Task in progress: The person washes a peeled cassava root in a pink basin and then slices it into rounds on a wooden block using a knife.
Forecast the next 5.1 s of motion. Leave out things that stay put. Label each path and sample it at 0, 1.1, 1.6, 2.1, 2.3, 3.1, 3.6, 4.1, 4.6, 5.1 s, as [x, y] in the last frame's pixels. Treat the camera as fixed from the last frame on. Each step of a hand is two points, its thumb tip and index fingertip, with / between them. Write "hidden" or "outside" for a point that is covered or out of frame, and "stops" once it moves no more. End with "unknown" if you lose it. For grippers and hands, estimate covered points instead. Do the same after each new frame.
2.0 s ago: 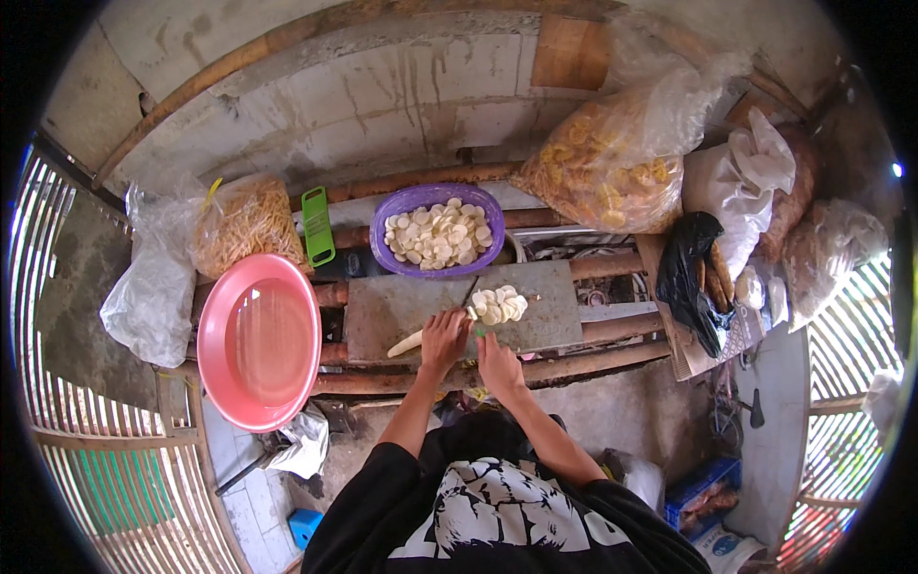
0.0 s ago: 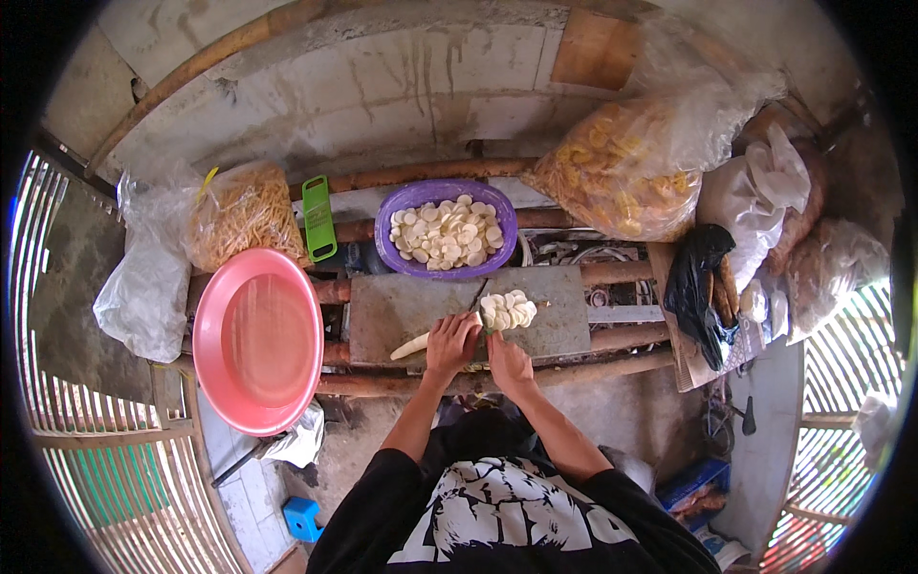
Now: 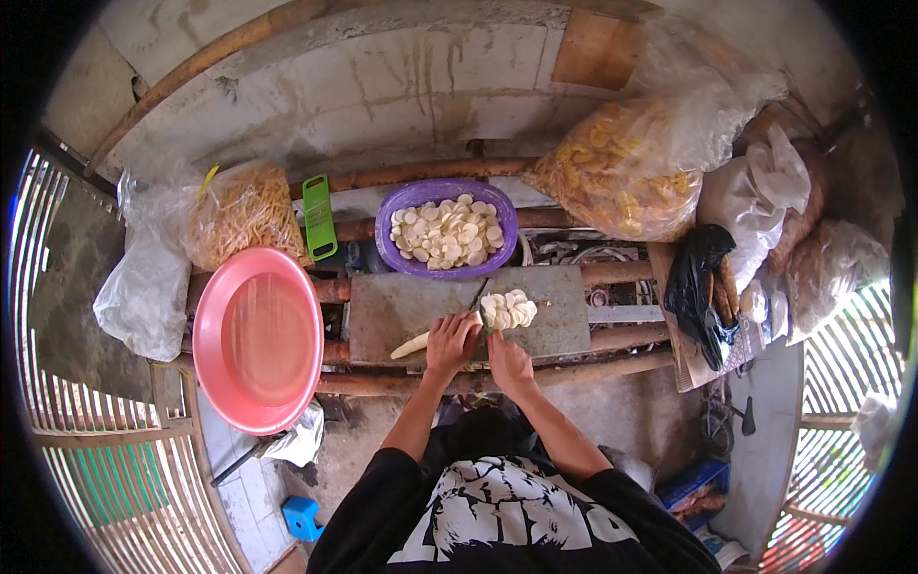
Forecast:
left hand: [476, 331]/[473, 321] [469, 323]/[468, 314] [472, 325]/[471, 315] [474, 315]/[472, 306] [472, 311]/[469, 302] [467, 321]/[465, 310] [471, 325]/[468, 315] [477, 327]/[475, 316] [468, 321]/[467, 312] [470, 321]/[469, 312]
right hand: [489, 345]/[496, 349] [478, 337]/[487, 335] [483, 337]/[491, 339] [485, 323]/[494, 330] [487, 324]/[497, 331] [479, 336]/[488, 335] [480, 339]/[490, 341] [490, 337]/[499, 342] [478, 331]/[489, 332] [477, 335]/[489, 335]

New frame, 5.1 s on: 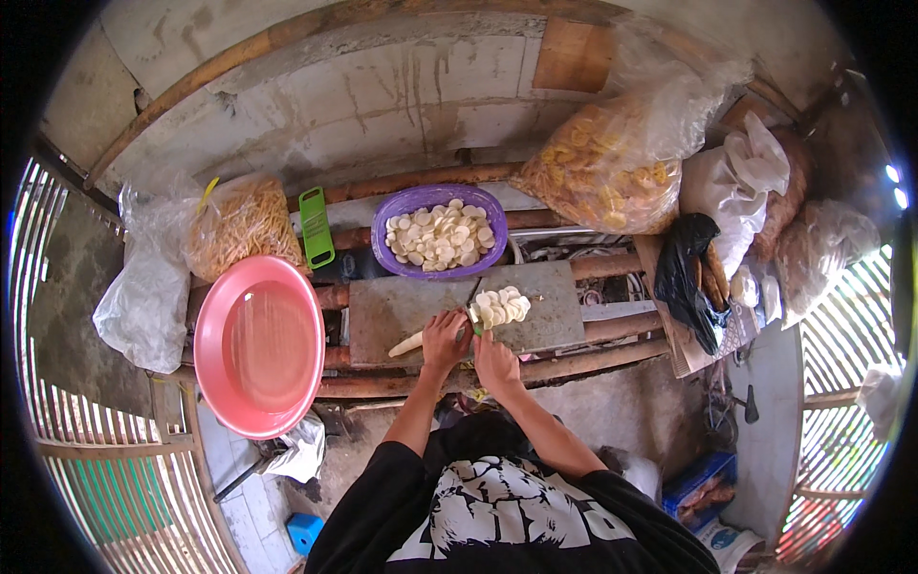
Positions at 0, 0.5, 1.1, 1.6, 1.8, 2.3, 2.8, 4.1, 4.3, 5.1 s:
green-handled knife: [472, 311] [474, 317] [476, 315] [469, 316] [470, 315] [470, 317] [472, 318] [479, 315] [470, 321] [474, 332]
peeled white cassava root: [420, 337] [421, 342] [423, 338] [419, 334] [419, 334] [421, 344] [422, 346] [423, 342] [417, 345] [401, 347]
left hand: [467, 331]/[465, 322] [468, 333]/[467, 324] [470, 332]/[469, 321] [466, 333]/[463, 318] [465, 331]/[462, 319] [467, 335]/[463, 325] [468, 335]/[466, 325] [468, 327]/[463, 318] [462, 333]/[459, 324] [445, 333]/[441, 323]

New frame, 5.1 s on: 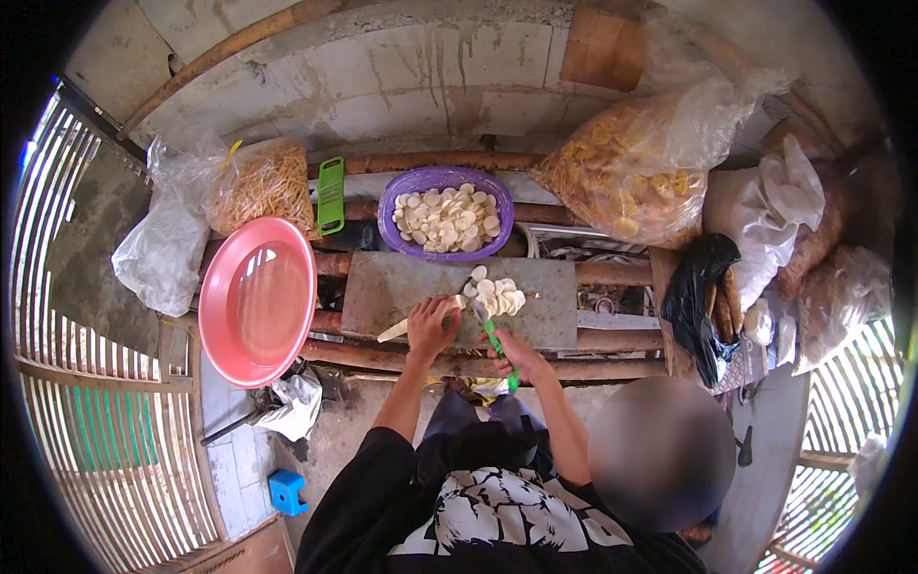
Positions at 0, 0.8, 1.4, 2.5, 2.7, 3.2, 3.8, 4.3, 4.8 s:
green-handled knife: [485, 320] [497, 301] [489, 308] stops
peeled white cassava root: [410, 323] [442, 312] [434, 326] [439, 317] [439, 321] [436, 321] [435, 312] stops
left hand: [455, 316]/[453, 305] [489, 306]/[487, 297] [481, 320]/[480, 312] [490, 314]/[490, 301] [488, 321]/[489, 308] [483, 328]/[486, 309] [480, 311]/[479, 296] [482, 316]/[482, 303] [482, 318]/[485, 302]
right hand: [492, 334]/[484, 347] [502, 327]/[505, 323] [490, 341]/[498, 328] [500, 325]/[509, 329] [499, 335]/[508, 342] [501, 325]/[510, 334] [504, 335]/[511, 326] [497, 343]/[497, 318] [493, 347]/[493, 316]

